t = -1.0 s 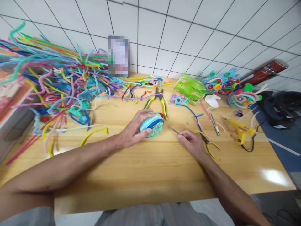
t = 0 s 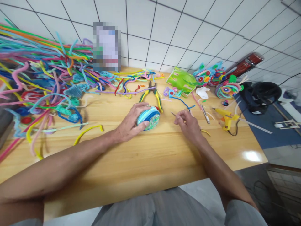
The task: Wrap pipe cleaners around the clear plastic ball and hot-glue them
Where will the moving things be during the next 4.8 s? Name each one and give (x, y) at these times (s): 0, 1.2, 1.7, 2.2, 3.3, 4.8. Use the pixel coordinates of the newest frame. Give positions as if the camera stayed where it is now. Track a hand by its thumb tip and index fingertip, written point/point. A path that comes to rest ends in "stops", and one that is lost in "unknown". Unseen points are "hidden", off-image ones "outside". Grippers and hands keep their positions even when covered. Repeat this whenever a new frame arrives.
small metal scissors: (175, 116) (174, 114) (172, 122) (178, 126) hidden (156, 123)
right hand: (176, 116)/(177, 118) (174, 113)/(171, 116) (171, 117)/(168, 117) (173, 116)/(172, 126) (172, 118)/(171, 124) (160, 127)/(152, 124)

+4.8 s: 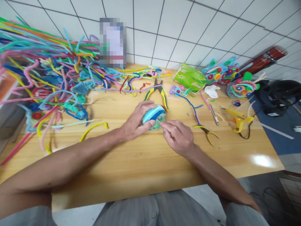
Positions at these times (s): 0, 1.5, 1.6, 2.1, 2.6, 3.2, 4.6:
small metal scissors: (161, 123) (166, 126) (164, 125) (165, 127) (166, 127) (164, 125) (162, 123)

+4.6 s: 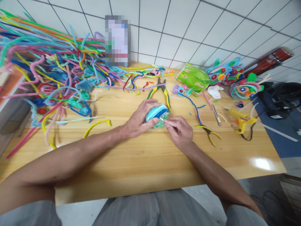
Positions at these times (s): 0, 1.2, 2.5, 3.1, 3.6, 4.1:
small metal scissors: (165, 122) (164, 122) (170, 132) (171, 126) (173, 124) (182, 116)
right hand: (167, 124)/(162, 121) (166, 124)/(162, 121) (166, 124)/(162, 123) (167, 125)/(163, 123) (172, 121)/(168, 119) (179, 113)/(176, 111)

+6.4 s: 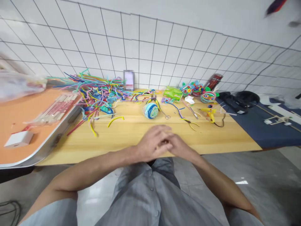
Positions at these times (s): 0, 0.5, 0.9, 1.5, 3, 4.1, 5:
left hand: (169, 145)/(173, 134) (153, 115)/(150, 102) (148, 112)/(150, 102) (151, 113)/(148, 104) (155, 117)/(154, 105) (153, 120)/(154, 106) (154, 118)/(153, 107)
right hand: (159, 136)/(157, 136) (157, 113)/(159, 105) (153, 118)/(157, 106) (151, 117)/(155, 107) (155, 114)/(158, 109) (154, 114)/(158, 110) (152, 117)/(157, 110)

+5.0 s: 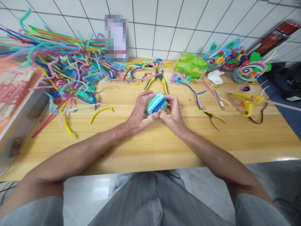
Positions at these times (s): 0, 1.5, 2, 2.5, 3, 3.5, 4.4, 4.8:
left hand: (158, 115)/(157, 95) (155, 105)/(154, 91) (155, 109)/(154, 93) (155, 109)/(154, 93) (153, 109)/(152, 93) (152, 107)/(150, 92) stops
right hand: (155, 111)/(164, 98) (154, 113)/(160, 94) (154, 113)/(161, 97) (154, 114)/(161, 97) (153, 113)/(160, 95) (152, 113)/(161, 91) (160, 109)/(164, 94) (160, 107)/(162, 95)

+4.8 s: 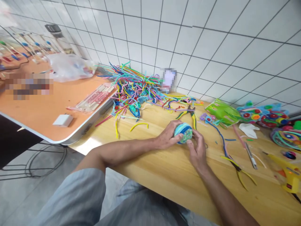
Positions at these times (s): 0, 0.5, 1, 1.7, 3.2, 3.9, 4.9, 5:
ball wrapped in blue pipe cleaners: (183, 133) (184, 134) (187, 130) (193, 123) (192, 121) (188, 119) (187, 123) (187, 123)
left hand: (183, 137)/(184, 124) (185, 137)/(185, 124) (186, 132)/(186, 120) (193, 126)/(194, 114) (192, 121)/(192, 111) (194, 118)/(190, 102) (214, 189)/(207, 171) (205, 178)/(200, 162)
right hand: (188, 140)/(191, 130) (189, 140)/(193, 130) (200, 135)/(201, 130) (195, 131)/(196, 133) (189, 130)/(199, 120) (202, 129)/(209, 122) unknown

